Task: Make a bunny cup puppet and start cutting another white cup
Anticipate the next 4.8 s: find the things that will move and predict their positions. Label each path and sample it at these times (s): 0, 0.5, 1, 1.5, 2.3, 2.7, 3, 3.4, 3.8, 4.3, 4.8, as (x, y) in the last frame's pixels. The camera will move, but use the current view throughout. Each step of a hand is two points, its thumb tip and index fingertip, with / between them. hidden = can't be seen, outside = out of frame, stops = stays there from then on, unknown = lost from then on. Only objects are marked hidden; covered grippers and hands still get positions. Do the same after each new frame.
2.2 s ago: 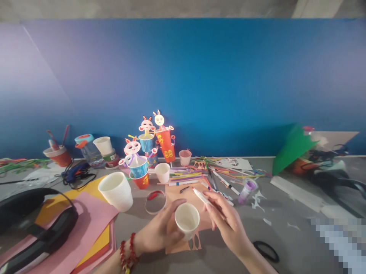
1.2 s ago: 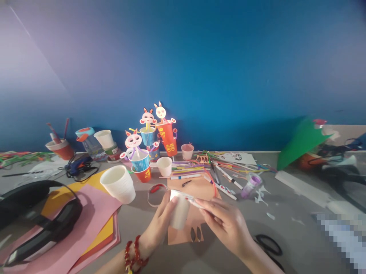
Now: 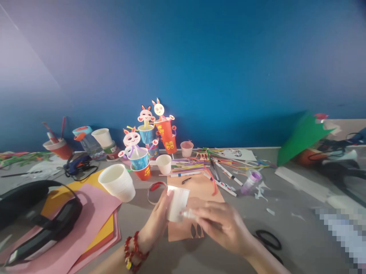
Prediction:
white marker with red tip: (196, 218) (196, 222) (202, 212) (205, 205) (197, 227) (204, 204) (194, 237) (205, 205) (206, 204) (197, 223) (204, 206)
left hand: (172, 189)/(180, 194) (172, 190)/(183, 199) (175, 192)/(181, 189) (177, 194)/(179, 191) (176, 192)/(179, 191) (177, 193)/(181, 192) (174, 190)/(178, 191) (175, 193)/(174, 188) (175, 193)/(175, 189) (178, 194)/(173, 186) (175, 191)/(180, 188)
right hand: (200, 220)/(188, 216) (199, 223)/(187, 221) (205, 213)/(193, 206) (205, 207)/(194, 199) (199, 223)/(187, 223) (206, 206)/(197, 198) (197, 229)/(186, 229) (207, 206)/(196, 198) (206, 206)/(196, 198) (200, 223)/(188, 220) (206, 208)/(195, 200)

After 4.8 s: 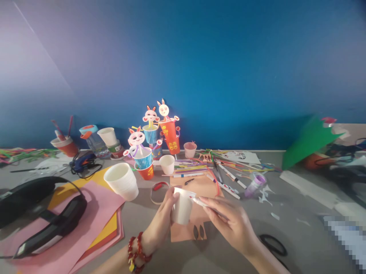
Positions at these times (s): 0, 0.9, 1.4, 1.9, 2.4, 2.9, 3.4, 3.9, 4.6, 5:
white marker with red tip: (207, 207) (206, 209) (203, 214) (207, 209) (202, 215) (196, 227) (208, 206) (206, 213) (206, 212) (194, 234)
right hand: (209, 209)/(198, 200) (207, 214)/(196, 208) (204, 217)/(192, 212) (209, 210)/(199, 202) (206, 218)/(193, 212) (202, 227)/(189, 223) (210, 208)/(200, 199) (208, 216)/(195, 209) (208, 214)/(197, 206) (199, 234)/(187, 231)

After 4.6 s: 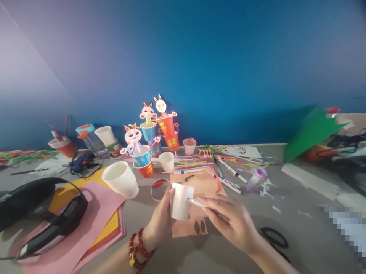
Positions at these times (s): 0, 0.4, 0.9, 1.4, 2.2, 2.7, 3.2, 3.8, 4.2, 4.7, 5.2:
white paper cup: (182, 202) (179, 200) (180, 200) (184, 204) (182, 202) (181, 201) (181, 203) (186, 206) (185, 199) (191, 199) (191, 199)
white marker with red tip: (206, 208) (194, 230) (195, 227) (208, 202) (202, 210) (197, 228) (212, 202) (208, 201) (217, 192) (217, 189) (214, 191)
red marker cap: (158, 183) (158, 183) (158, 183) (158, 183) (158, 183) (158, 183) (158, 183) (158, 183) (158, 183) (163, 185) (169, 186)
left hand: (176, 187)/(183, 187) (173, 185)/(182, 186) (174, 185)/(181, 184) (177, 190)/(182, 186) (175, 189)/(179, 187) (176, 191)/(176, 186) (174, 192)/(178, 185) (185, 202)/(183, 187) (190, 208)/(180, 183) (170, 190)/(172, 182) (155, 187)/(159, 187)
right hand: (208, 210)/(196, 203) (200, 230)/(187, 227) (201, 226)/(188, 223) (210, 204)/(200, 195) (207, 213)/(194, 206) (202, 228)/(189, 225) (213, 203)/(206, 195) (210, 204)/(202, 200) (217, 194)/(211, 185) (218, 191)/(211, 185) (216, 194)/(208, 184)

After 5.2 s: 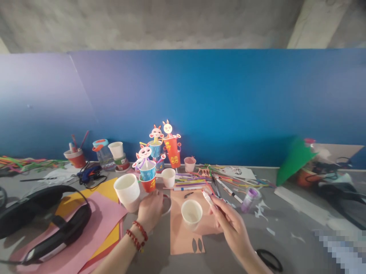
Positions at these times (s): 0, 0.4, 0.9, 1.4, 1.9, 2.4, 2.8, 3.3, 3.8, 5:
white paper cup: (192, 215) (192, 215) (192, 215) (192, 215) (194, 213) (190, 211) (173, 203) (185, 216) (196, 232) (182, 211)
white marker with red tip: (213, 205) (208, 212) (206, 216) (210, 227) (218, 203) (231, 207) (234, 216) stops
red marker cap: (172, 199) (178, 200) (183, 208) (189, 222) (201, 194) (220, 201) stops
black-handled scissors: (266, 260) (266, 260) (266, 260) (266, 260) (266, 260) (266, 260) (266, 260) (266, 260) (266, 260) (257, 258)
left hand: (158, 202)/(161, 202) (175, 202)/(178, 201) (180, 211)/(187, 211) (186, 222)/(191, 226) (186, 216)/(184, 198) (192, 222)/(185, 195) (172, 199)/(176, 190) (189, 224)/(188, 206) (199, 254)/(202, 231) (181, 211)/(187, 207)
right hand: (215, 208)/(207, 200) (209, 213)/(203, 209) (206, 217)/(199, 215) (203, 228)/(202, 234) (220, 206)/(211, 201) (237, 211)/(232, 211) (234, 194)/(231, 197) (247, 191)/(244, 189) (265, 184)/(261, 179) (266, 264)/(259, 260)

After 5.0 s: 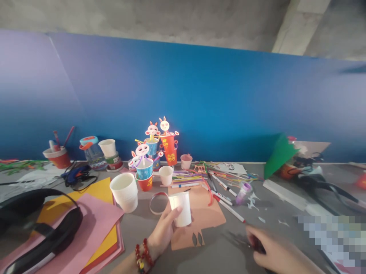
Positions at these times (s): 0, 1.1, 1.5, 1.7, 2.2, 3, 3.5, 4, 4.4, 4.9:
white paper cup: (181, 209) (190, 234) (181, 208) (183, 202) (187, 213) (182, 208) (182, 209) (183, 210) (182, 211) (179, 206)
black-handled scissors: (252, 245) (236, 216) (229, 203) (220, 217) (221, 216) (222, 222) (225, 223) (227, 223) (226, 223) (221, 212)
left hand: (182, 208)/(187, 204) (183, 234)/(206, 229) (181, 208)/(187, 194) (180, 202)/(189, 195) (186, 215)/(190, 201) (176, 200)/(184, 197) (178, 203)/(183, 192) (179, 203)/(184, 192) (181, 204)/(184, 194) (181, 208)/(178, 193)

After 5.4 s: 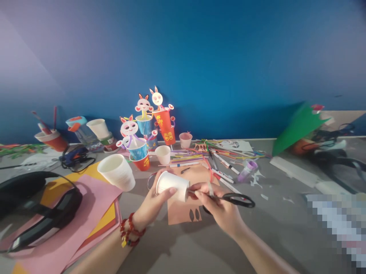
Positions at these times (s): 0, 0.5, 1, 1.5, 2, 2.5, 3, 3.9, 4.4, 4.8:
white paper cup: (173, 186) (176, 184) (180, 187) (181, 193) (183, 191) (183, 198) stops
black-handled scissors: (218, 199) (222, 198) (222, 192) (222, 200) (221, 194) (220, 211) (220, 208) (223, 212) (222, 224) (225, 211)
left hand: (175, 187)/(172, 170) (178, 188)/(174, 167) (181, 196)/(174, 174) (173, 184)/(179, 174) (183, 206)/(184, 182) (190, 213)/(190, 185) (188, 205)/(191, 184) (189, 212)/(188, 184) (184, 206)/(185, 188) (182, 203)/(184, 193)
right hand: (198, 192)/(191, 196) (200, 189)/(194, 193) (200, 187)/(200, 195) (201, 190)/(200, 200) (201, 190)/(203, 201) (196, 202)/(195, 211) (197, 199)/(198, 210) (199, 200)/(197, 208) (199, 207)/(196, 214) (201, 200)/(202, 212)

